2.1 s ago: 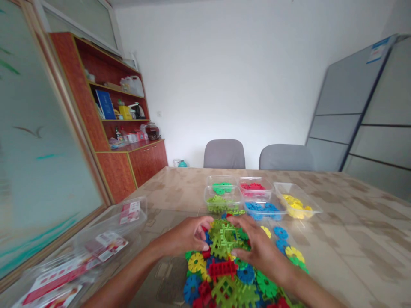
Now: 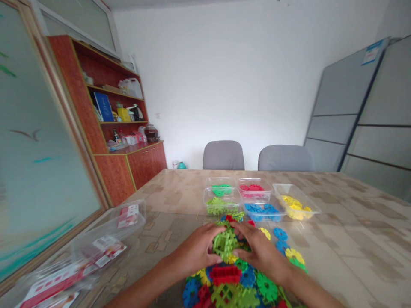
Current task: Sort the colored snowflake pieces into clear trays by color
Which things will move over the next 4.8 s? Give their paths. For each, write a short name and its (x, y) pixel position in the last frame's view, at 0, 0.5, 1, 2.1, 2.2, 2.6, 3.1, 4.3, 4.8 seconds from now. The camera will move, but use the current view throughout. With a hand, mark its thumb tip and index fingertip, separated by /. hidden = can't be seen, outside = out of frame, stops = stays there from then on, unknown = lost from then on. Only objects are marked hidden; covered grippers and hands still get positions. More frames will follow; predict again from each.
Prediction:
bunch of light green pieces: (224, 244) (224, 243) (225, 242) (218, 205) stops
left hand: (218, 261)/(227, 230) (218, 263)/(226, 228) (223, 257)/(229, 227) (219, 199)/(218, 196) (219, 199)/(218, 196) (222, 197)/(221, 194) (219, 197)/(219, 194) (221, 252)/(225, 227) (221, 263)/(228, 227)
right hand: (237, 251)/(228, 224) (239, 251)/(230, 222) (239, 251)/(230, 222) (249, 228)/(244, 227) (249, 229)/(243, 227) (250, 227)/(244, 226) (254, 224)/(247, 224) (251, 268)/(236, 244) (245, 258)/(238, 248)

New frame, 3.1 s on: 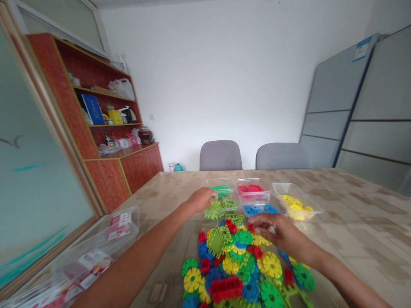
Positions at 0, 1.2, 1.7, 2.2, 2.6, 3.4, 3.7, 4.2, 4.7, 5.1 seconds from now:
bunch of red pieces: (227, 288) (227, 288) (227, 288) (227, 288) (223, 280) (220, 304) outside outside outside outside
left hand: (217, 200)/(217, 197) (220, 261)/(224, 233) (221, 274)/(227, 233) (215, 269)/(220, 251) (207, 254)/(213, 251) outside outside/(241, 299) outside outside outside
right hand: (254, 229)/(247, 228) (254, 277)/(236, 252) (247, 266)/(239, 255) outside/(225, 300) outside/(233, 295) outside (276, 272)/(272, 274) (274, 300)/(260, 286) (265, 287)/(257, 282) (263, 285)/(257, 284)

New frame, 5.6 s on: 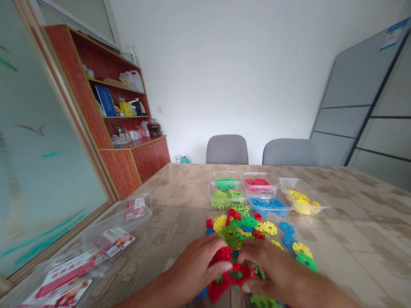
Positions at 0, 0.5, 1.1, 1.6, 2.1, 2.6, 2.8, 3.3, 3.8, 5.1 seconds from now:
bunch of red pieces: (228, 268) (216, 285) (234, 273) (229, 284) (220, 290) (257, 195) (261, 171) (250, 179) (251, 181) (260, 181)
left hand: (232, 266)/(226, 262) (215, 307)/(219, 281) (223, 279)/(228, 260) (207, 278)/(213, 257) (207, 269)/(210, 258) (209, 266)/(214, 255) (211, 268)/(214, 256) (209, 262)/(213, 253) (208, 264)/(213, 254) (222, 273)/(230, 238)
right hand: (248, 284)/(241, 272) (259, 257)/(251, 256) (259, 307)/(237, 264) (247, 301)/(226, 259) (230, 290)/(219, 282) (254, 200)/(250, 198) (255, 175)/(255, 175) (248, 183)/(247, 178) (249, 184)/(249, 179) (272, 259)/(257, 236)

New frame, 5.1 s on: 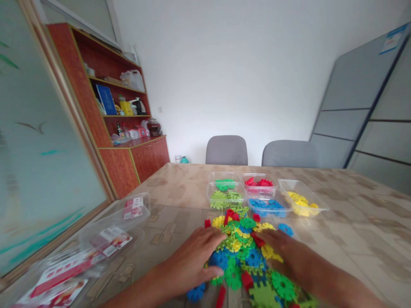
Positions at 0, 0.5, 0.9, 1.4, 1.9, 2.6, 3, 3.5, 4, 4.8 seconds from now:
bunch of yellow snowflake pieces: hidden hidden (269, 229) (270, 231) (271, 234) (275, 239) (277, 245) (277, 248) (277, 256) (306, 250)
left hand: (219, 274)/(228, 239) (211, 271)/(233, 254) (208, 242)/(224, 227) (210, 248)/(226, 242) (230, 261)/(238, 257) (236, 265)/(241, 259) (229, 251)/(239, 249) (229, 258)/(232, 255) (228, 245)/(235, 247) (241, 263)/(235, 245)
right hand: (270, 261)/(255, 237) (266, 258)/(253, 244) (278, 275)/(254, 246) (270, 250)/(263, 256) (277, 229)/(270, 233) (276, 243)/(271, 236) (273, 242)/(274, 246) (274, 243)/(275, 248) (279, 259)/(275, 251) (314, 256)/(303, 246)

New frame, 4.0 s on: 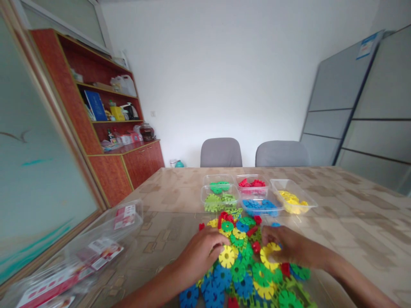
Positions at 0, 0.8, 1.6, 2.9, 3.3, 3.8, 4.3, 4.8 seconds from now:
bunch of yellow snowflake pieces: (270, 255) (298, 247) (258, 249) (292, 197) stops
bunch of blue snowflake pieces: hidden hidden hidden (217, 287) (217, 287) (217, 287) (224, 287) (189, 296)
left hand: (222, 248)/(229, 249) (235, 266)/(230, 247) (233, 257)/(231, 252) (226, 243)/(229, 240) (207, 229)/(212, 225) outside/(227, 263) (226, 300)/(231, 290) (186, 296)/(195, 289)
right hand: (272, 258)/(268, 250) (305, 252)/(295, 244) (249, 253)/(256, 251) (297, 189)/(297, 188) (280, 212)/(274, 213) (262, 246)/(257, 250) (276, 276)/(260, 267) (256, 280)/(245, 271)

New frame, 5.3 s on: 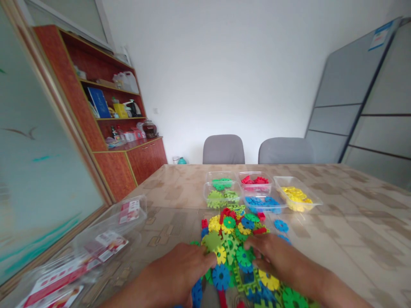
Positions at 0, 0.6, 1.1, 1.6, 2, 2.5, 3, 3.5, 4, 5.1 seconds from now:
bunch of blue snowflake pieces: (196, 293) (221, 277) (221, 278) (221, 283) (223, 282) (217, 267) (222, 257) (235, 256) (238, 245) (263, 201)
small bunch of blue snowflake pieces: hidden (243, 251) (262, 257) (260, 260) (263, 269) (259, 263) (256, 244) (240, 256) hidden hidden
left hand: outside/(210, 273) (219, 293)/(221, 274) (219, 297)/(225, 280) (224, 303)/(228, 292) (222, 302)/(235, 279) (219, 282)/(230, 270) (223, 265)/(237, 248) (230, 269)/(233, 251) (230, 257)/(228, 238) (218, 239)/(223, 220)
right hand: (257, 262)/(251, 260) (253, 254)/(250, 253) (265, 247)/(266, 259) (267, 253)/(262, 258) (272, 268)/(261, 267) (270, 270)/(260, 260) (261, 246)/(264, 248) (245, 263)/(243, 257) (242, 247)/(245, 241) (280, 230)/(272, 226)

